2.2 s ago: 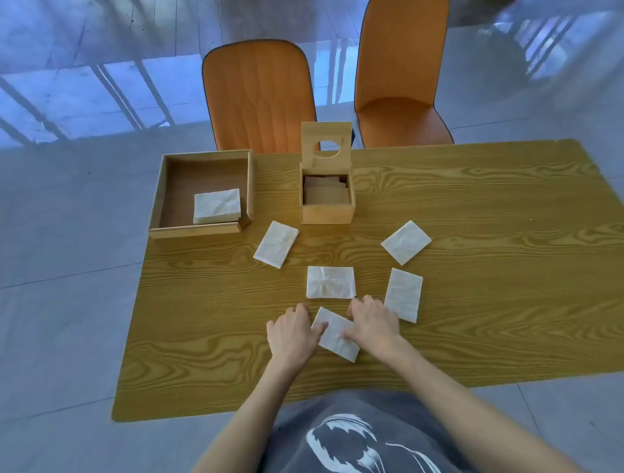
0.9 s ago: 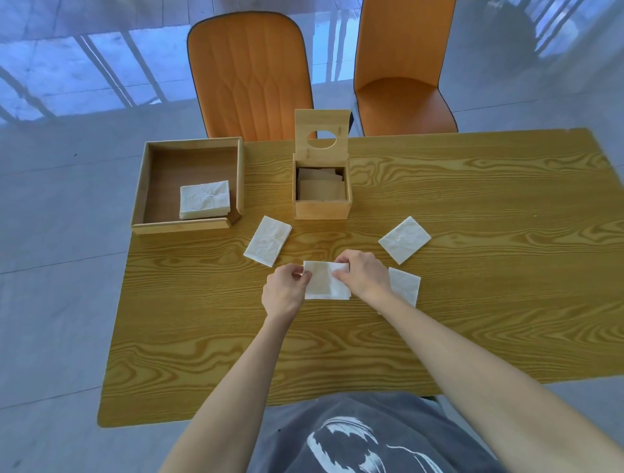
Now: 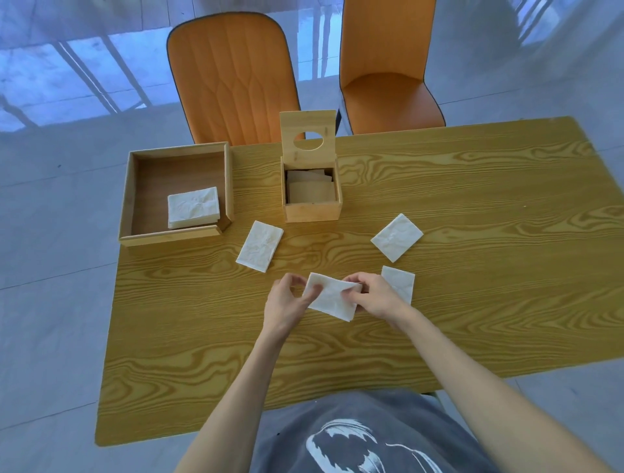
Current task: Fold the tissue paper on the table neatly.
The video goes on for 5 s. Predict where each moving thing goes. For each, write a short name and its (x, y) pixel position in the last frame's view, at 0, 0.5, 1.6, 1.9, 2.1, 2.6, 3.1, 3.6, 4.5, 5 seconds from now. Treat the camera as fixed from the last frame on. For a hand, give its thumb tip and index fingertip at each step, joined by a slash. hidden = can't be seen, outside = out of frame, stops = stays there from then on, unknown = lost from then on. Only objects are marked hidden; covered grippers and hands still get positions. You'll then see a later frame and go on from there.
folded white tissue: (399, 286) (399, 286) (343, 298) (343, 292) (343, 286) (341, 286) (325, 306) hidden hidden hidden
folded white tissue: (397, 237) (397, 237) (397, 237) (397, 237) (397, 237) (395, 250) (343, 285) (317, 296) (263, 302) (262, 304)
left hand: (320, 284)/(307, 284) (334, 290)/(330, 282) (335, 283)/(329, 279) (329, 281)/(325, 274) (330, 275)/(324, 268) (324, 276)/(321, 271) (311, 284)/(310, 282) (303, 289)/(297, 285) (243, 302)/(239, 299) (242, 303)/(238, 300)
right hand: (344, 292)/(341, 286) (393, 287)/(414, 283) (346, 288)/(345, 284) (371, 254)/(366, 248) (395, 230)/(380, 223) (392, 240)/(388, 236) (333, 276)/(333, 271) (305, 286)/(310, 280) (248, 241)/(241, 237) (262, 242)/(264, 241)

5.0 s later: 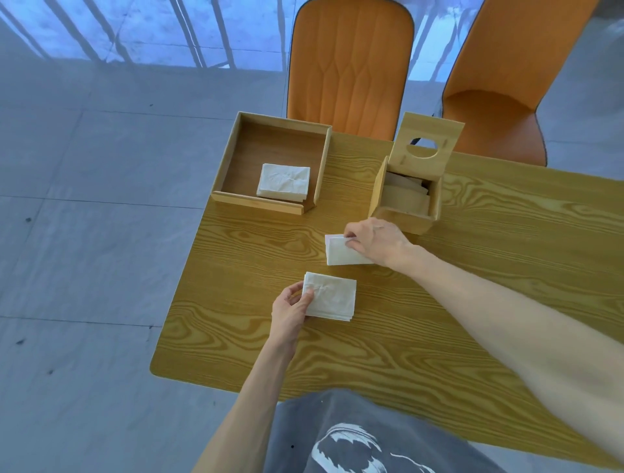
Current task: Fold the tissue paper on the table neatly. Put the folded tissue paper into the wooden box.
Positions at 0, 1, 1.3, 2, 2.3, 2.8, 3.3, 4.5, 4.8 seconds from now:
folded white tissue: (347, 250) (330, 297) (340, 293) (377, 295) (381, 292) (424, 200) (423, 188) (403, 182) (403, 182)
left hand: (312, 289)/(308, 284) (320, 287)/(314, 281) (326, 296)/(325, 282) (359, 302)/(364, 289) (363, 295)/(366, 283) (405, 188)/(398, 182) (404, 169)/(396, 170) (339, 167)/(331, 174) (275, 165)/(269, 165)
right hand: (348, 236)/(348, 235) (324, 286)/(324, 281) (345, 291)/(348, 257) (392, 301)/(391, 292) (396, 299)/(396, 287) (442, 203)/(445, 193) (438, 183)/(440, 182) (401, 161)/(404, 157) (319, 164)/(317, 166)

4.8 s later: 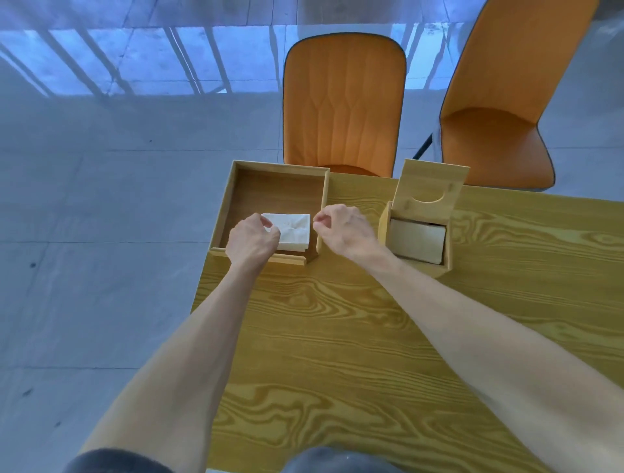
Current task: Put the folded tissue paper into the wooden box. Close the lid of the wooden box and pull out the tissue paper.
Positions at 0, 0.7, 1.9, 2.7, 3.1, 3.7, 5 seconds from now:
stack of white tissues: (287, 231) (285, 230) (283, 232) (397, 223) (422, 238) stops
left hand: (272, 223)/(267, 221) (277, 226)/(256, 226) (272, 239)/(273, 226) (383, 216)/(380, 203) (408, 215)/(400, 215) (404, 221)/(392, 213) (422, 182)/(389, 195)
right hand: (319, 220)/(317, 220) (302, 239)/(296, 234) (299, 233)/(296, 222) (415, 228)/(425, 211) (452, 223)/(448, 225) (444, 225)/(452, 221) (472, 184)/(454, 206)

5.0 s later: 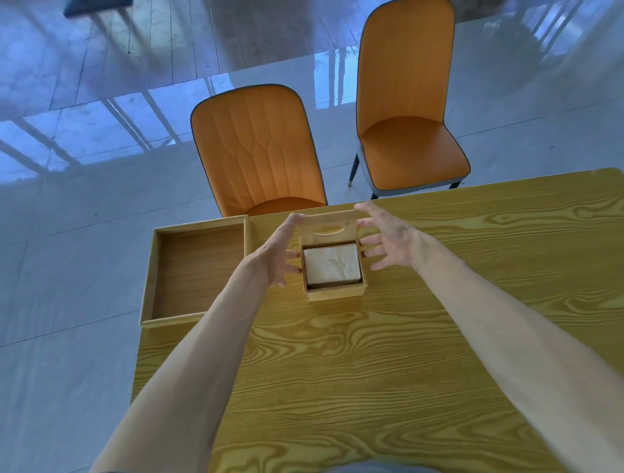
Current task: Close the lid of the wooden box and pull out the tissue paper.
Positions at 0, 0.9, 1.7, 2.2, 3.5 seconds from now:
wooden box lid with oval hole: (329, 227) (330, 250) (330, 263) stops
left hand: (309, 218)/(296, 230) (313, 265)/(300, 259) (316, 287)/(300, 264) (320, 280)/(300, 264) (320, 281)/(300, 266)
right hand: (354, 208)/(356, 226) (359, 257)/(360, 253) (357, 278)/(364, 258) (338, 261)/(334, 252) (338, 249)/(339, 250)

